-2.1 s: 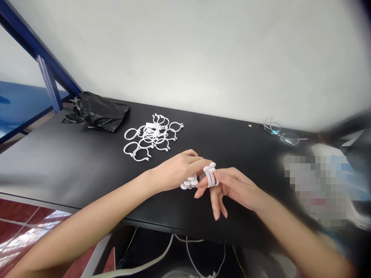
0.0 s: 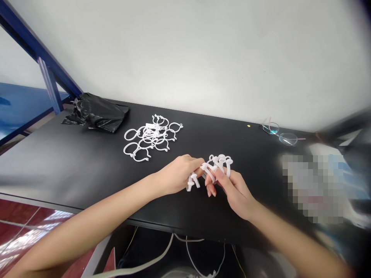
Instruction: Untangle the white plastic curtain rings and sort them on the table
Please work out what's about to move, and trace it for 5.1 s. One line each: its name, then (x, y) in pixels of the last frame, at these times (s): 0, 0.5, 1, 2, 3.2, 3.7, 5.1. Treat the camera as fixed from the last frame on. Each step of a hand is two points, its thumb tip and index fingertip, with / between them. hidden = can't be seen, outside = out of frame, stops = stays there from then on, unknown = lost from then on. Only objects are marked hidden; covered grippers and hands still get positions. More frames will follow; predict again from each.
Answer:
bunch of white curtain rings: (212, 169) (213, 170) (221, 165) (225, 169) hidden hidden hidden
pile of white curtain rings: (152, 137) (152, 137) (152, 137) (152, 137) (160, 140) (188, 154) (212, 161)
left hand: (199, 170)/(195, 177) (196, 172)/(193, 181) (211, 169)/(203, 177) (203, 162)/(194, 176) (161, 131)/(163, 118) (199, 150)/(201, 137) (200, 125)/(198, 121)
right hand: (213, 170)/(207, 189) (210, 173)/(213, 196) (222, 164)/(217, 186) (212, 174)/(210, 191) (162, 158)/(173, 126) (194, 169)/(198, 144) (243, 143)/(239, 139)

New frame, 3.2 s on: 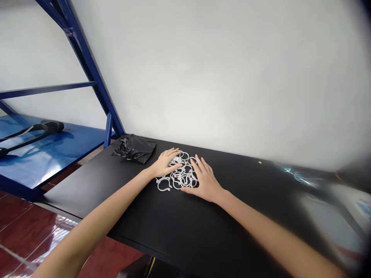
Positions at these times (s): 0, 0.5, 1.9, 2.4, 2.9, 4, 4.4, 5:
pile of white curtain rings: (181, 173) (207, 188) (229, 200) stops
white curtain ring: hidden hidden (215, 165) (214, 150) (234, 210) (243, 218) (241, 232) (220, 199)
left hand: (182, 165)/(183, 153) (214, 184)/(215, 172) (213, 161)/(211, 157) (213, 148)/(212, 146) (232, 199)/(233, 200) (236, 215)/(244, 200) (233, 219)/(238, 219) (222, 191)/(218, 188)
right hand: (182, 190)/(190, 161) (210, 203)/(213, 178) (254, 180)/(250, 176) (261, 180)/(255, 177) (231, 211)/(230, 214) (241, 215)/(244, 210) (236, 224)/(236, 228) (247, 209)/(243, 200)

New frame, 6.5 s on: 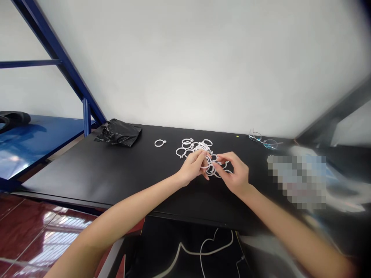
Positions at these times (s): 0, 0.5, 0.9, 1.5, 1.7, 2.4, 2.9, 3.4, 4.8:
white curtain ring: (206, 162) (207, 168) (207, 169) (160, 141) stops
white curtain ring: (208, 143) (208, 143) (208, 143) (208, 143) (208, 143) (209, 141) (222, 139) (201, 150) (167, 141)
left hand: (209, 150)/(212, 159) (212, 171)/(210, 171) (202, 157)/(198, 164) (163, 138)/(161, 140) (173, 136)/(171, 135) (195, 151)/(195, 145) (197, 148)/(198, 139) (200, 149)/(207, 149) (175, 138)/(174, 136)
right hand: (215, 164)/(215, 160) (211, 173)/(208, 173) (212, 172)/(208, 169) (231, 148)/(230, 146) (229, 148)/(227, 147) (213, 147)/(210, 147) (218, 145)/(220, 148) (201, 156)/(200, 158) (235, 137)/(236, 135)

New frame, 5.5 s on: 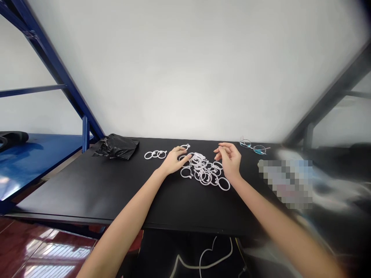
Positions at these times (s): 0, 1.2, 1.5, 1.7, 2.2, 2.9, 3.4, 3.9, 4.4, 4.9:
white curtain ring: (183, 149) (195, 163) (193, 164) (181, 159) (162, 152) (158, 162) stops
white curtain ring: (175, 164) (175, 164) (175, 164) (175, 164) (175, 164) (177, 165) (192, 162) (194, 168) (164, 153) (160, 153)
left hand: (191, 156)/(189, 154) (195, 160)/(195, 170) (192, 156)/(190, 168) (176, 147)/(175, 156) (167, 150)/(168, 151) (177, 163)/(179, 159) (196, 159)/(198, 160) (192, 158)/(192, 171) (168, 147)/(164, 154) (185, 160)/(184, 161)
right hand: (218, 147)/(218, 145) (195, 168)/(192, 171) (197, 163)/(192, 164) (205, 156)/(201, 153) (207, 155)/(205, 154) (205, 158)/(201, 157) (197, 167)/(194, 169) (197, 168)/(193, 170) (204, 160)/(201, 158) (204, 159)/(202, 158)

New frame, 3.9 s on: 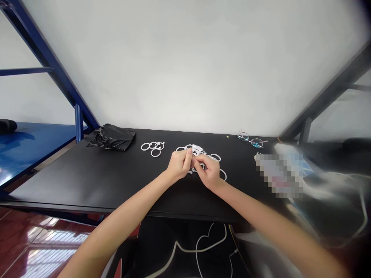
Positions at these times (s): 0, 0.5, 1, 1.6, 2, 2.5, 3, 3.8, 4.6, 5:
white curtain ring: (192, 158) (161, 144) (157, 144) stops
white curtain ring: (180, 149) (180, 149) (180, 150) (191, 151) (192, 152) (161, 145) (161, 146) stops
white curtain ring: (183, 155) (183, 155) (183, 155) (183, 155) (183, 155) (183, 155) (183, 155) (185, 154) (191, 159) (181, 159)
left hand: (190, 149)/(189, 163) (166, 139)/(161, 146) (183, 152)/(182, 152) (192, 158)/(193, 157) (192, 160)/(193, 151) (163, 146)/(162, 141) (170, 145)/(169, 143) (186, 154)/(186, 153) (191, 153)/(188, 165) (176, 140)/(175, 148)
right hand: (195, 159)/(191, 161) (202, 151)/(199, 149) (202, 150)/(199, 150) (196, 151)/(195, 152) (197, 151)/(199, 156) (202, 146)/(201, 146) (202, 147)/(202, 147) (192, 156)/(193, 153) (191, 160)/(192, 163) (186, 166)/(189, 159)

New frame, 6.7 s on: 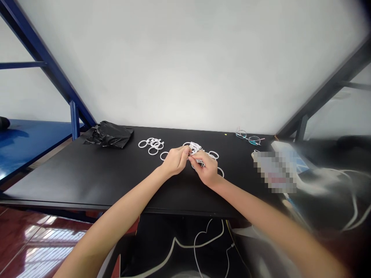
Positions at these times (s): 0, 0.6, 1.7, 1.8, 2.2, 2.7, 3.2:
pile of white curtain rings: (199, 155) (199, 155) (199, 155) (199, 155) (199, 155) (205, 162) (206, 160)
white curtain ring: (189, 154) (188, 154) hidden hidden (157, 157) stops
left hand: (187, 149)/(190, 157) (186, 145)/(189, 157) (175, 147)/(175, 150) (180, 149)/(181, 150) (187, 158)/(192, 157) (186, 155)/(191, 154) (190, 153)/(193, 153)
right hand: (191, 158)/(190, 161) (191, 159)/(188, 160) (199, 151)/(198, 153) (197, 152)/(198, 153) (195, 157)/(198, 161) (203, 157)/(198, 155) (202, 144)/(204, 143)

